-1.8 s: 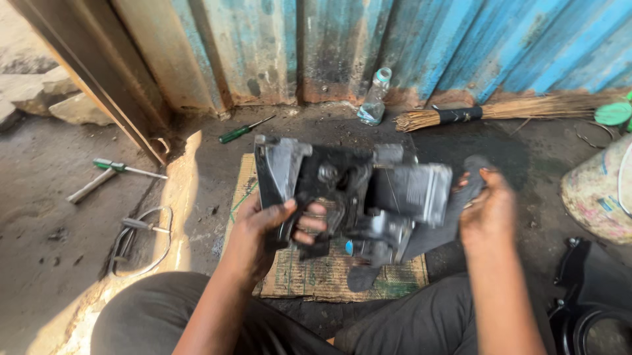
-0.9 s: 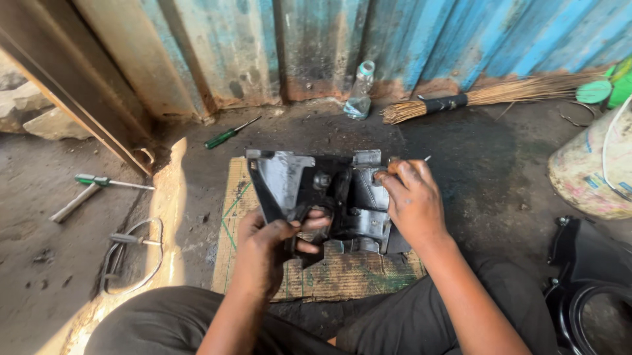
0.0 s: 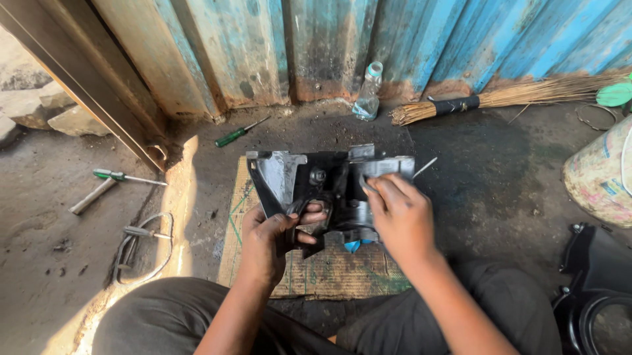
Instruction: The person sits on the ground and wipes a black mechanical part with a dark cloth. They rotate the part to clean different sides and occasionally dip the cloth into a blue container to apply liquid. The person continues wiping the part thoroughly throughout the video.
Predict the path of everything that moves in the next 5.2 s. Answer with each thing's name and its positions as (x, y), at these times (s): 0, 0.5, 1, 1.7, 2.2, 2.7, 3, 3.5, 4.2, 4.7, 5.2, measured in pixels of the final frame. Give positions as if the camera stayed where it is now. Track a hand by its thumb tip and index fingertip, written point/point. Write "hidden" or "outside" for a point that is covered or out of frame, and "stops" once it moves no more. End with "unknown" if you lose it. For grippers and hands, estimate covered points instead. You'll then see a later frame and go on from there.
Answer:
black plastic engine cover: (334, 195) (336, 196) (341, 199) (344, 197) (343, 194) (343, 186) (345, 189) (348, 186) (363, 185) (342, 177) (316, 175)
dark grey cloth: (373, 192) (414, 212) (401, 213) (421, 219) (418, 221) (402, 218) (407, 224) (383, 219) (398, 227) (388, 214) (346, 210)
left hand: (287, 218)/(304, 203) (287, 225)/(303, 211) (291, 229)/(305, 214) (295, 225)/(309, 213) (285, 199)/(310, 210) (279, 193)/(306, 210) (276, 197)/(304, 217) (276, 195)/(300, 206) (277, 194)/(308, 195) (266, 190)/(306, 188) (246, 187)/(303, 186)
right hand: (374, 191)/(372, 183) (361, 194)/(353, 191) (365, 188)/(366, 184) (351, 196)/(352, 190) (345, 197)/(346, 192) (338, 197)/(331, 186) (347, 204)/(339, 191) (312, 239)/(298, 231) (308, 226)/(301, 216) (317, 222)/(309, 203) (363, 202)/(362, 206)

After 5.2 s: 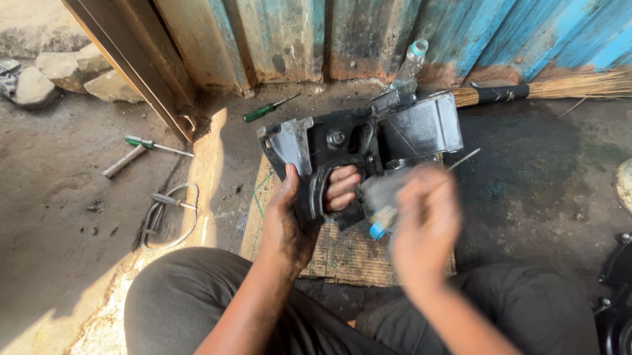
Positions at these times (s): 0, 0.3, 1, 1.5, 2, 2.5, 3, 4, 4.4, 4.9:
black plastic engine cover: (357, 156) (338, 142) (339, 132) (339, 132) (344, 136) (343, 145) (310, 133) (220, 123) (228, 127) (328, 152)
dark grey cloth: (387, 195) (439, 194) (346, 246) (363, 239) (375, 229) (376, 236) (376, 222) (372, 207) (476, 196) (429, 194)
left hand: (285, 162)/(342, 166) (277, 161)/(306, 167) (286, 177)/(313, 179) (287, 181)/(313, 181) (291, 185)/(315, 184) (277, 179)/(300, 178) (265, 176)/(284, 173) (199, 148)/(212, 146) (196, 160)/(212, 155) (283, 186)/(307, 186)
right hand: (407, 189)/(405, 193) (473, 158)/(487, 168) (342, 212)/(344, 208) (378, 191)/(382, 187) (403, 164)/(404, 164) (398, 184)/(395, 178) (411, 180)/(421, 173) (418, 176)/(431, 175) (545, 168)/(550, 167) (358, 205)/(358, 189)

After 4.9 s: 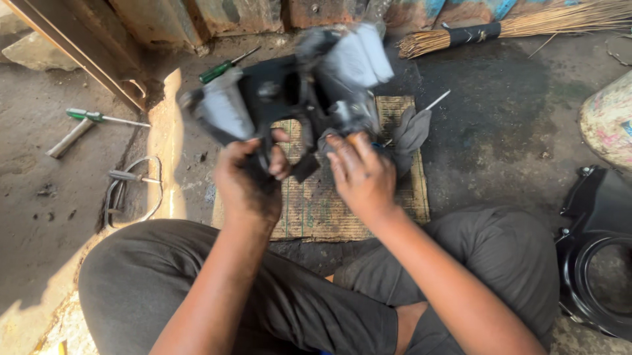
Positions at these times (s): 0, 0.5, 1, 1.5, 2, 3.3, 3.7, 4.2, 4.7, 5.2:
black plastic engine cover: (293, 101) (286, 100) (281, 103) (286, 99) (331, 115) (351, 113) (345, 115) (320, 96) (288, 93) (290, 96)
dark grey cloth: (403, 138) (400, 135) (398, 143) (398, 141) (363, 124) (329, 150) (330, 145) (357, 168) (360, 208) (360, 208)
left hand: (248, 140)/(275, 139) (247, 145)/(253, 136) (250, 144)/(253, 126) (243, 144)/(257, 137) (248, 116)/(308, 123) (276, 118)/(319, 124) (290, 132)/(314, 151) (256, 112)/(301, 111) (234, 102)/(276, 104) (236, 101)/(277, 105)
right hand: (332, 156)/(331, 140) (337, 143)/(337, 125) (326, 158)/(328, 129) (356, 157)/(355, 142) (354, 124)/(368, 112) (324, 152)/(324, 136) (327, 144)/(329, 127) (356, 143)/(382, 127) (483, 115)/(471, 118) (504, 125)/(490, 131)

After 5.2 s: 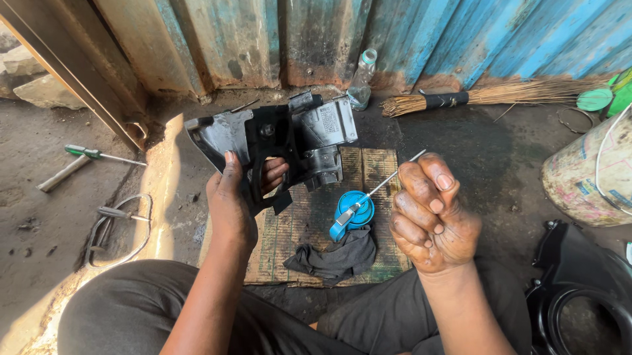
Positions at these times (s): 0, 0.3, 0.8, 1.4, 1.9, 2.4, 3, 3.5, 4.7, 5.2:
black plastic engine cover: (276, 148) (276, 149) (270, 147) (254, 142) (261, 138) (282, 141) (284, 141) (280, 142) (322, 173) (308, 162)
dark grey cloth: (336, 258) (336, 258) (336, 258) (336, 258) (333, 253) (276, 305) (291, 289) (289, 289) (277, 276) (278, 180)
left hand: (225, 151)/(263, 155) (224, 151)/(264, 156) (219, 150)/(260, 155) (207, 151)/(246, 155) (205, 150)/(254, 153) (204, 153)/(264, 152) (208, 152)/(269, 155) (207, 152)/(265, 155) (273, 174)/(311, 190) (301, 184)/(304, 195)
right hand: (459, 188)/(449, 191) (459, 188)/(449, 195) (459, 194)/(451, 199) (301, 267)/(294, 241) (304, 245)/(295, 235) (333, 230)/(332, 219) (338, 223)/(337, 230) (342, 228)/(329, 211) (300, 237)/(300, 216) (304, 186)/(304, 178)

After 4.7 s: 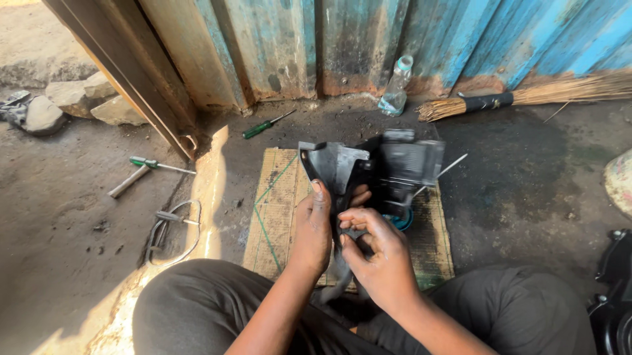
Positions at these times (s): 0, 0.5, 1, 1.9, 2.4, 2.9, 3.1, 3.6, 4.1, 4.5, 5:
black plastic engine cover: (363, 177) (350, 167) (347, 166) (353, 169) (360, 172) (348, 169) (336, 163) (334, 168) (346, 170) (325, 176) (319, 185)
dark grey cloth: (343, 276) (344, 184) (346, 224) (382, 258) (379, 251) (369, 236) (360, 238) (349, 242) (350, 257) (348, 259) (322, 255)
left hand: (315, 179)/(352, 194) (343, 188)/(345, 199) (342, 187)/(347, 200) (349, 189)/(353, 207) (328, 188)/(341, 213) (327, 188)/(336, 215) (332, 188)/(340, 202) (317, 185)/(333, 210) (302, 179)/(337, 204) (314, 182)/(333, 213) (302, 183)/(321, 210)
right hand: (342, 241)/(342, 220) (347, 190)/(347, 183) (350, 198)/(348, 195) (362, 195)/(366, 194) (351, 208)/(356, 208) (360, 184)/(354, 180) (352, 190)/(350, 186) (356, 208)/(341, 170) (358, 223)/(338, 186) (347, 197)/(322, 170) (343, 222)/(322, 191)

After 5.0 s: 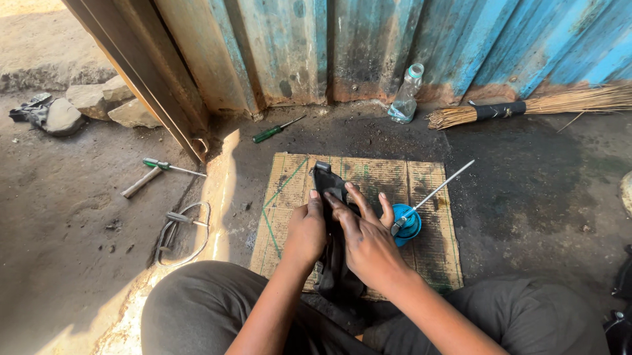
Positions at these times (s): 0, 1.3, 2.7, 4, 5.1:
black plastic engine cover: (329, 192) (351, 180) (394, 198) (357, 182) (363, 180)
dark grey cloth: (336, 256) (334, 259) (341, 301) (331, 298) (317, 279)
left hand: (313, 190)/(330, 217) (302, 183)/(323, 215) (336, 213)/(361, 234) (302, 206)/(326, 228) (269, 187)/(316, 192)
right hand: (353, 229)/(332, 198) (354, 244)/(345, 232) (351, 216)/(355, 206) (328, 239)/(325, 222) (317, 265)/(317, 257)

